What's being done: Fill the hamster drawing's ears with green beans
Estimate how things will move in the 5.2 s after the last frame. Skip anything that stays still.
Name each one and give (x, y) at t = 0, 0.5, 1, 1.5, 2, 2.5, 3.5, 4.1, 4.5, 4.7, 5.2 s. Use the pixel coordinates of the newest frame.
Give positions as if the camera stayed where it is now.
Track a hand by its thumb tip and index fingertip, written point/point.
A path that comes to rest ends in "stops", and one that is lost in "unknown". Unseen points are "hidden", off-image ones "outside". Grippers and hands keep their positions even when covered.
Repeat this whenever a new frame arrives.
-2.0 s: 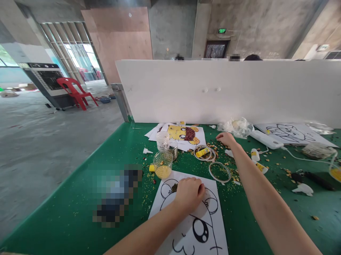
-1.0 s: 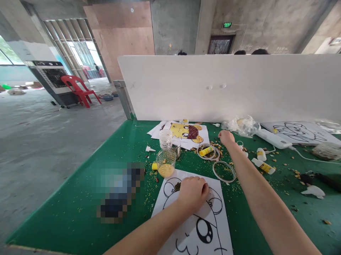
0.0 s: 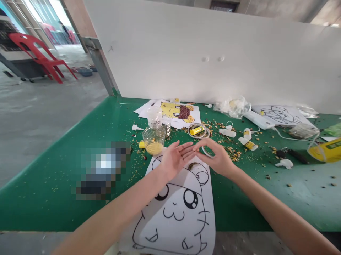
left hand: (181, 142)/(192, 144) (178, 140)/(187, 141) (180, 141)/(188, 142) (180, 142)/(188, 143) (181, 141)/(189, 143) (182, 142)/(190, 143) (191, 145)/(199, 142) (191, 142)/(196, 136) (203, 156)/(200, 137) (208, 170)/(211, 143) (193, 148)/(192, 131)
right hand: (197, 153)/(195, 152) (199, 165)/(196, 164) (198, 165)/(191, 160) (198, 165)/(190, 159) (196, 164)/(192, 153) (194, 164)/(191, 156) (194, 161)/(191, 163) (196, 161)/(190, 160) (196, 161)/(192, 159) (197, 160)/(195, 159) (200, 159)/(200, 161)

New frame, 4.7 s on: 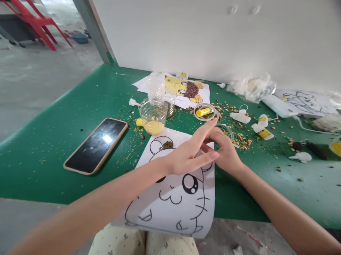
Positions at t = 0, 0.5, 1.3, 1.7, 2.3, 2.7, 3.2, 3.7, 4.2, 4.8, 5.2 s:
left hand: (216, 156)/(226, 123) (200, 128)/(201, 108) (189, 122)/(190, 119) (189, 123)/(190, 120) (190, 124)/(192, 120) (190, 124)/(191, 120) (190, 125)/(191, 121) (189, 125)/(190, 121) stops
right hand: (202, 143)/(199, 142) (204, 143)/(204, 145) (201, 149)/(201, 150) (200, 147)/(201, 147) (200, 147)/(203, 150) (199, 147)/(203, 148) (200, 147)/(203, 149) (200, 145)/(204, 145) (198, 148)/(202, 150) (223, 106)/(222, 106) (221, 106)/(220, 107)

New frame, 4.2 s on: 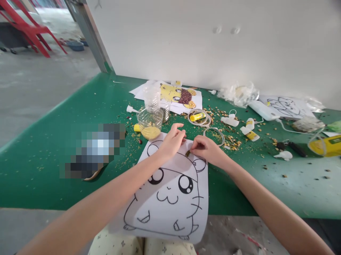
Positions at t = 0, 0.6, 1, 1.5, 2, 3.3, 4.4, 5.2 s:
right hand: (192, 150)/(196, 152) (215, 112)/(214, 111) (213, 111)/(212, 113) (211, 111)/(214, 110) (196, 148)/(199, 146) (197, 152)/(194, 145) (197, 152)/(193, 146) (200, 153)/(197, 149)

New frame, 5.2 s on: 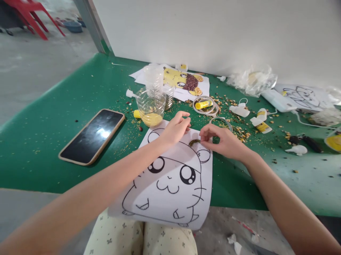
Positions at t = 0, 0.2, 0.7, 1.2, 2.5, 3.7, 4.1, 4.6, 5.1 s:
right hand: (204, 142)/(202, 139) (204, 144)/(203, 142) (204, 144)/(205, 144) (204, 144)/(205, 143) (205, 142)/(206, 140) (199, 141)/(202, 137) (200, 140)/(200, 136) (197, 140)/(199, 133) (228, 111)/(224, 115)

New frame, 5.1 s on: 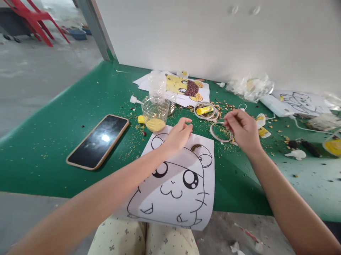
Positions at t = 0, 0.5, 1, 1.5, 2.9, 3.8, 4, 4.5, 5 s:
right hand: (229, 117)/(225, 121) (224, 103)/(223, 103) (220, 97)/(221, 95) (207, 144)/(205, 147) (207, 146)/(202, 143) (204, 146)/(210, 144) (204, 146)/(211, 143) (201, 144)/(206, 139) (200, 145)/(206, 142)

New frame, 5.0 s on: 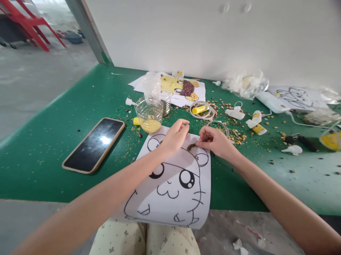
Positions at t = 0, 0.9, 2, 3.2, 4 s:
right hand: (196, 145)/(202, 141) (214, 100)/(212, 100) (202, 148)/(202, 146) (200, 146)/(200, 140) (199, 144)/(201, 139)

